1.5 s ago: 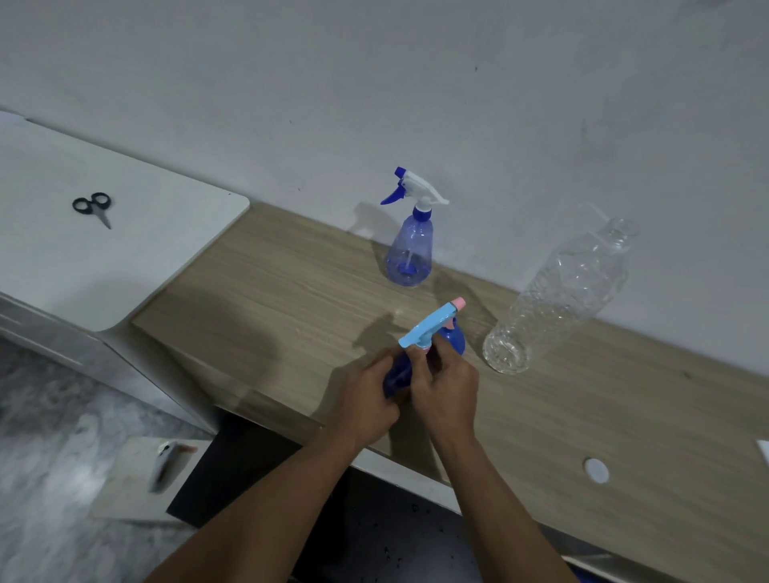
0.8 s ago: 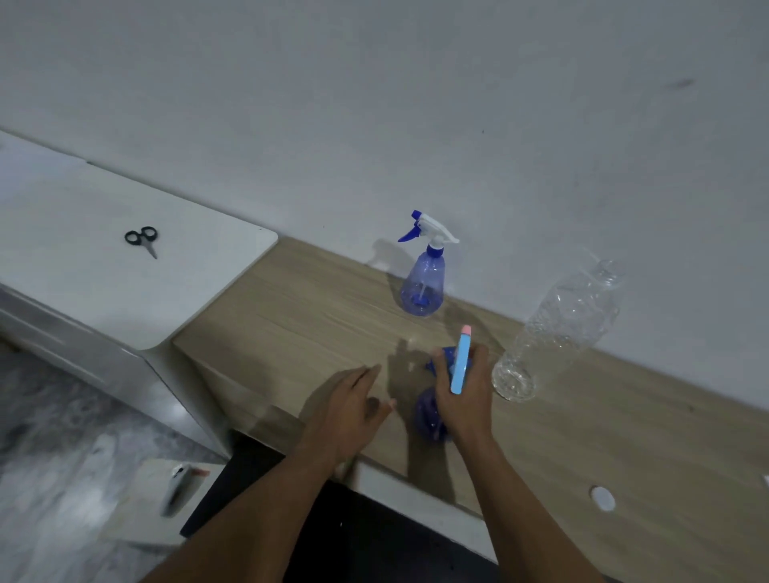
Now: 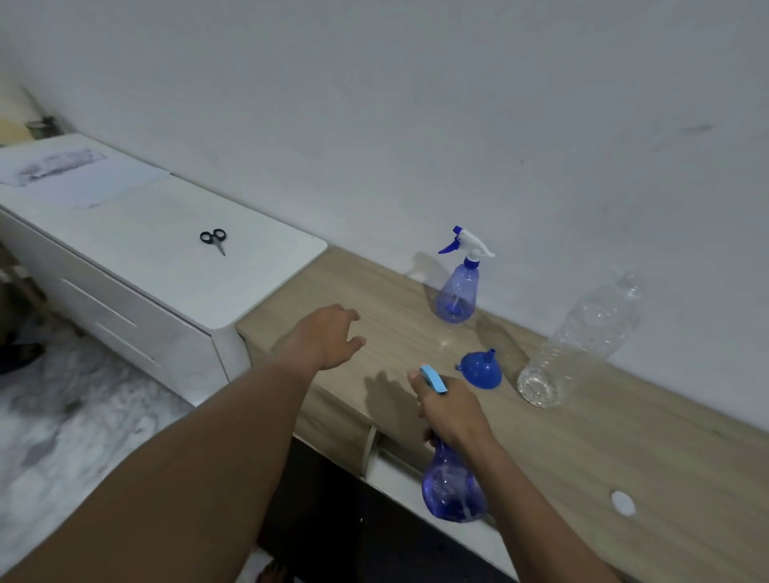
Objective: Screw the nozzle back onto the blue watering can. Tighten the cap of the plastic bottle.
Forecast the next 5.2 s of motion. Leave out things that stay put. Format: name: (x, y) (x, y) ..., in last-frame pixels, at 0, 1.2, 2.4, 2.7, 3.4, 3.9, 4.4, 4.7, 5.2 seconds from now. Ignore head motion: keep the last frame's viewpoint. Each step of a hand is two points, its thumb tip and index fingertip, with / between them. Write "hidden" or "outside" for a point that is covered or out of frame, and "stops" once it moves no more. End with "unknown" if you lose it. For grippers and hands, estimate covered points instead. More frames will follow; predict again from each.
blue spray bottle with light blue and pink nozzle: (449, 463) (463, 474) (453, 451) (437, 370) (401, 278) (408, 278) (404, 267) stops
left hand: (365, 336)/(356, 314) (360, 346)/(349, 327) (358, 339)/(350, 321) (369, 316)/(370, 298) (387, 284)/(394, 267) (401, 284)/(403, 269) (386, 280)/(393, 271) (459, 291)/(467, 280) (570, 347)/(563, 310)
right hand: (413, 368)/(417, 399) (421, 375)/(431, 414) (421, 363)/(428, 375) (412, 295)/(412, 302) (402, 234)/(398, 226) (406, 233)/(412, 221) (419, 252)/(426, 256) (493, 310)/(512, 311) (612, 439)/(636, 447)

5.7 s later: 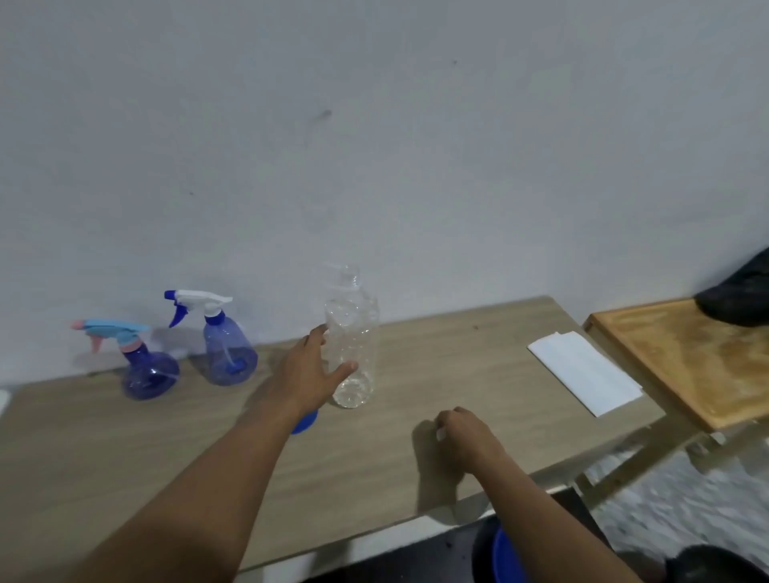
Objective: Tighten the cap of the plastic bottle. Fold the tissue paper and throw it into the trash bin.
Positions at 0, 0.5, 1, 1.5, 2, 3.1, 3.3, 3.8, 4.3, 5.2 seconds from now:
clear plastic bottle: (351, 339) (355, 335) (355, 336) (353, 334) (354, 333) (354, 326) (354, 325) (352, 322) (346, 294) (349, 310)
white bottle cap: (440, 433) (385, 261) (354, 267) (353, 264) (357, 264) (355, 265) (353, 264) (348, 258) (338, 230) (338, 232)
blue funnel: (305, 421) (305, 421) (305, 421) (305, 421) (305, 421) (305, 421) (305, 416) (303, 404) (307, 359) (287, 354)
left hand: (358, 363)/(328, 325) (378, 347)/(334, 311) (376, 342)/(335, 310) (378, 338)/(337, 308) (380, 334)/(336, 303) (360, 359)/(325, 310) (335, 367)/(317, 330) (302, 396)/(296, 388) (298, 346)/(295, 342) (349, 350)/(346, 333)
right hand: (443, 433)/(441, 428) (378, 267)/(369, 252) (344, 271)/(352, 267) (335, 268)/(351, 266) (338, 266)/(364, 270) (335, 323)/(366, 261) (336, 335)/(375, 269) (337, 347)/(379, 286) (332, 316)/(368, 265) (401, 358)/(423, 349)

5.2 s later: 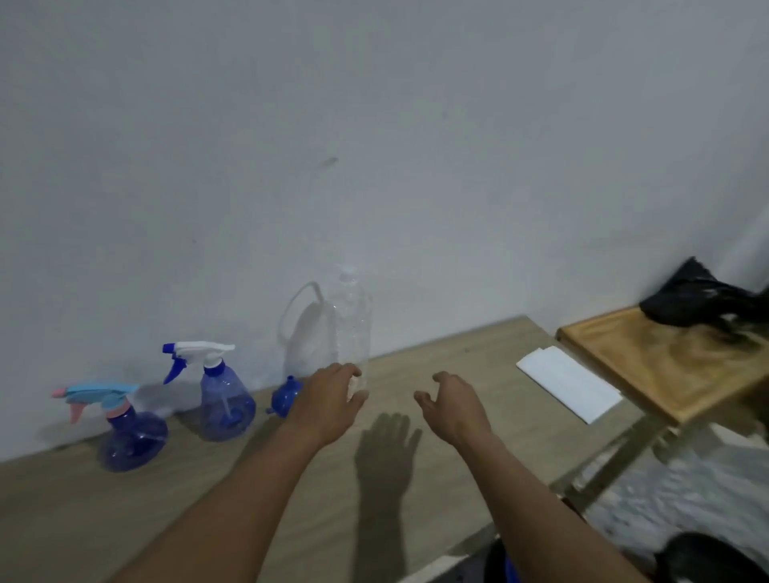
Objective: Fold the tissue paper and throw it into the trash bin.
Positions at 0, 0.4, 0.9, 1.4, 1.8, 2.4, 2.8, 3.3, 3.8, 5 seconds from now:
white tissue paper: (570, 383) (570, 383) (570, 383) (568, 383) (576, 370) (586, 356) (581, 337) (584, 348) (590, 333) (235, 454)
left hand: (366, 387)/(360, 370) (492, 389)/(486, 366) (555, 384)/(552, 367) (545, 385)/(545, 385) (557, 364)/(555, 368) (573, 320)/(575, 325) (565, 302)/(569, 306) (575, 314)/(576, 310) (583, 298)/(583, 303) (164, 462)/(166, 462)
right hand: (418, 390)/(435, 379) (544, 407)/(563, 409) (598, 400)/(611, 399) (585, 415)/(586, 406) (608, 384)/(600, 385) (640, 346)/(636, 342) (639, 317)/(627, 314) (643, 336)/(635, 332) (651, 321)/(644, 323) (290, 438)/(276, 430)

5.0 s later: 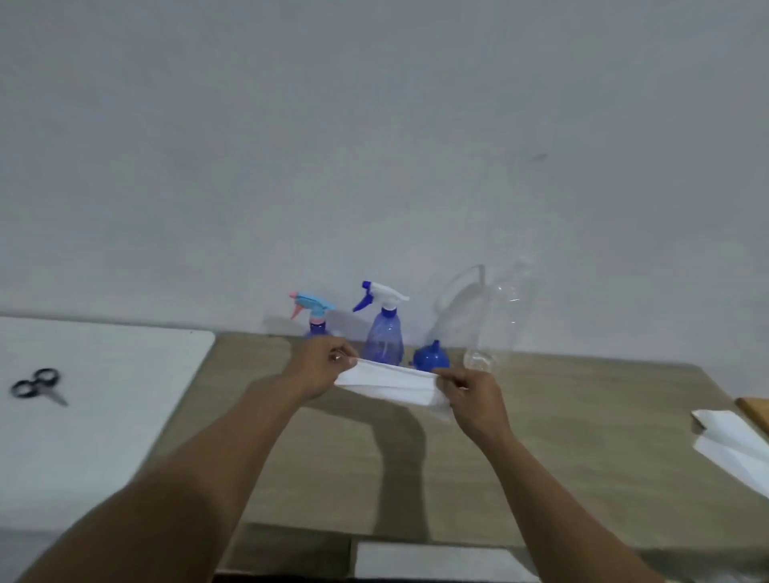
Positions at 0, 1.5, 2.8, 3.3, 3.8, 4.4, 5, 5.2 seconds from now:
white tissue paper: (390, 382) (387, 420) (469, 454) (476, 455) (399, 433) (241, 446) (396, 473) (459, 478)
left hand: (351, 365)/(356, 365) (376, 416)/(372, 391) (449, 462)/(443, 426) (472, 465)/(478, 434) (395, 440)/(394, 405) (231, 460)/(237, 427) (393, 487)/(393, 449) (457, 493)/(455, 454)
right hand: (441, 384)/(431, 374) (396, 421)/(402, 398) (488, 463)/(493, 444) (479, 472)/(487, 462) (402, 450)/(413, 424) (240, 469)/(249, 426) (406, 495)/(405, 456) (471, 498)/(466, 466)

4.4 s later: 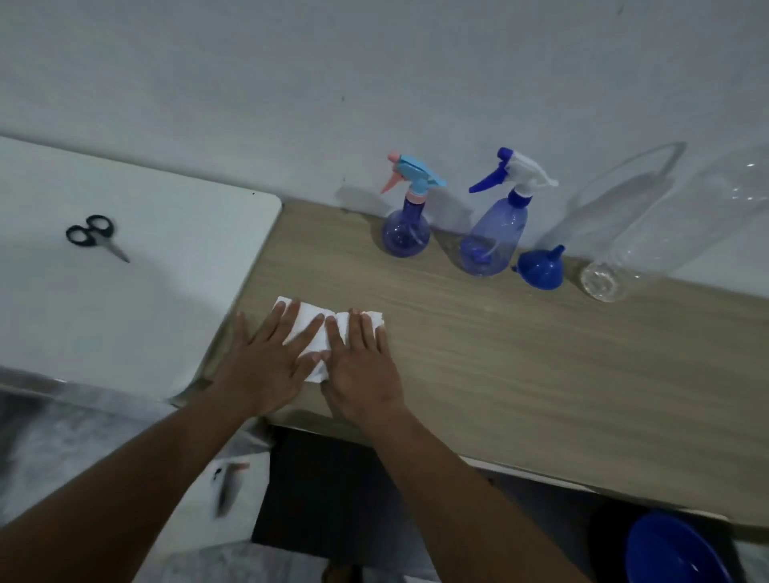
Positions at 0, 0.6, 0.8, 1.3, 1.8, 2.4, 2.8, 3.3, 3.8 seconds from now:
white tissue paper: (324, 337) (503, 397) (575, 415) (740, 467) (759, 508) outside outside outside outside
left hand: (317, 351)/(318, 314) (498, 410)/(501, 369) (572, 430)/(573, 388) (741, 485)/(732, 438) (755, 507)/(726, 487) outside outside outside outside
right hand: (324, 360)/(333, 315) (517, 425)/(511, 378) (592, 440)/(580, 400) outside/(744, 447) outside outside outside outside outside

